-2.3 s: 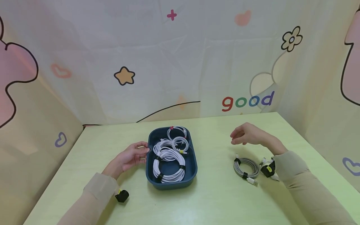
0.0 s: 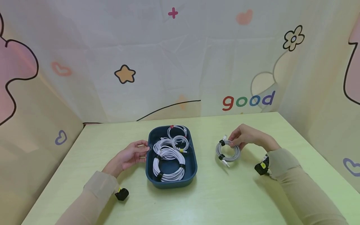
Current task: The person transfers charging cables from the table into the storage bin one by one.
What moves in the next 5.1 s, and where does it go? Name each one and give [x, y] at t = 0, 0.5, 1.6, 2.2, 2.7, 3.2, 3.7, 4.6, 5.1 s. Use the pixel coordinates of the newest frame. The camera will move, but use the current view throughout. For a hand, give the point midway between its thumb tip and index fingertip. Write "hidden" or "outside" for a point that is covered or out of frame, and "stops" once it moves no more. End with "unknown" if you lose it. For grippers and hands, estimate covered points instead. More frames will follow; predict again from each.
gray coiled cable with black ties: [228, 151] [221, 148] [201, 142] [188, 147] [182, 152] [178, 160] stops
right hand: [228, 143] [222, 139] [202, 135] [190, 137] [184, 141] [182, 142] [203, 134] [250, 139] [265, 158]

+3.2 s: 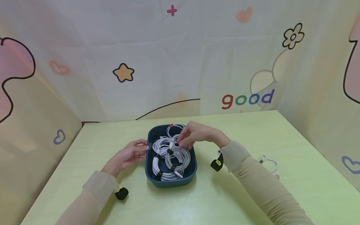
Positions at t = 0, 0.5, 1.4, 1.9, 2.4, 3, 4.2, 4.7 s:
small white cable loop with green ties: [268, 166] [268, 166] [268, 166] [269, 168] [263, 163] [258, 159] [230, 145] [224, 141]
right hand: [181, 141] [203, 133] [249, 138] [264, 157] [264, 157] [255, 149] [230, 136] [224, 132]

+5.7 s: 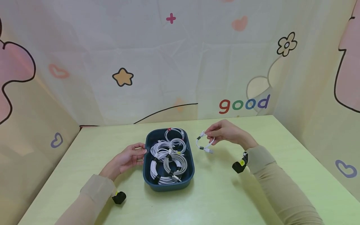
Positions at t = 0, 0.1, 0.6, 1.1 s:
small white cable loop with green ties: [205, 141] [203, 141] [196, 142] [188, 143]
right hand: [207, 133] [205, 133] [198, 133] [191, 134]

